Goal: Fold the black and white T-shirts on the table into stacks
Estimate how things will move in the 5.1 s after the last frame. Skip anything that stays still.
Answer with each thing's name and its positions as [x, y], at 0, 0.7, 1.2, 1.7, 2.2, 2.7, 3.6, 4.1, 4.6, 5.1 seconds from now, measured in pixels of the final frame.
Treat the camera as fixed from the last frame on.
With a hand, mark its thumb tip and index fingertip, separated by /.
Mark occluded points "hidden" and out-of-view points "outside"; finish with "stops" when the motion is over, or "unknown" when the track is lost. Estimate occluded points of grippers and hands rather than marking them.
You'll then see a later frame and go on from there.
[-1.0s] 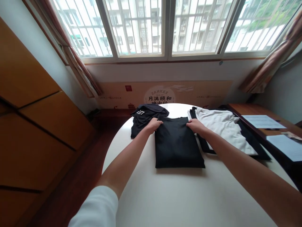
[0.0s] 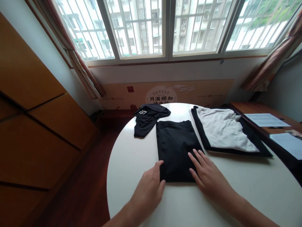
plain black garment: [179, 149] [182, 174] [187, 178] [183, 190] [248, 164] [238, 126] [232, 128] stops
black T-shirt with white LIFE print: [149, 117] [149, 117] [149, 117] [149, 117] [149, 117] [149, 117] [150, 117] [167, 144] [167, 144] [178, 158]
left hand: [161, 181]/[164, 164] [171, 155]/[165, 143] [165, 147]/[161, 148] [164, 143]/[168, 149] [204, 124]/[204, 121] [217, 116]/[212, 115] [153, 128]/[152, 125] [175, 137]/[178, 143] [165, 141]/[169, 134] [170, 129]/[166, 141]
right hand: [191, 169]/[188, 155] [180, 171]/[176, 154] [195, 150]/[199, 143] [192, 153]/[189, 153] [240, 130]/[232, 127] [234, 114]/[236, 116] [211, 129]/[216, 122] [185, 159]/[183, 149] [191, 159]/[186, 153] [223, 133]/[213, 137]

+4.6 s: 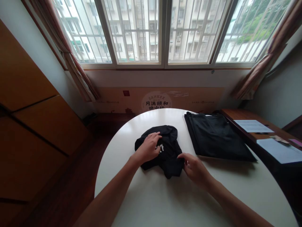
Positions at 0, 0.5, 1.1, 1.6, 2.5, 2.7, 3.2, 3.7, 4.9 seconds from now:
black T-shirt with white LIFE print: [160, 150] [170, 164] [172, 184] [166, 186] [174, 181] [168, 164] [165, 152] [166, 151] [168, 154]
left hand: [158, 147]/[163, 139] [163, 135]/[159, 147] [165, 155]/[164, 162] [162, 137]/[160, 136] [147, 137]/[143, 138] [139, 114]/[134, 115] [156, 175]/[155, 163] [150, 144]/[148, 142] [153, 153]/[146, 160]
right hand: [183, 165]/[178, 159] [212, 139]/[203, 143] [197, 145]/[194, 144] [198, 181]/[188, 163] [202, 139]/[201, 136] [193, 119]/[194, 116] [185, 195]/[182, 176] [197, 163]/[194, 160] [206, 152]/[205, 157]

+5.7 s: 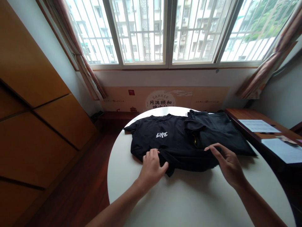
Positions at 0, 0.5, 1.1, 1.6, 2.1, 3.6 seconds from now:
black T-shirt with white LIFE print: [168, 144] [171, 150] [169, 168] [169, 163] [169, 158] [169, 154]
left hand: [164, 163]/[161, 154] [148, 171]/[154, 166] [143, 199]/[142, 196] [138, 126]/[137, 125] [140, 117]/[136, 116] [160, 120]/[157, 114]
right hand: [210, 147]/[207, 151] [228, 158]/[227, 168] [212, 169]/[206, 165] [200, 124]/[202, 124] unknown

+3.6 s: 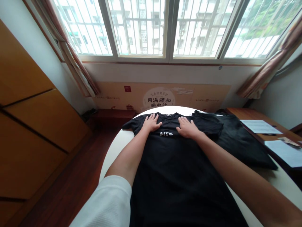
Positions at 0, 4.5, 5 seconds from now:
left hand: [162, 122]/[158, 115] [131, 123]/[129, 124] [127, 124]/[122, 120]
right hand: [178, 126]/[180, 118] [211, 124]/[214, 119] [217, 122]/[212, 122]

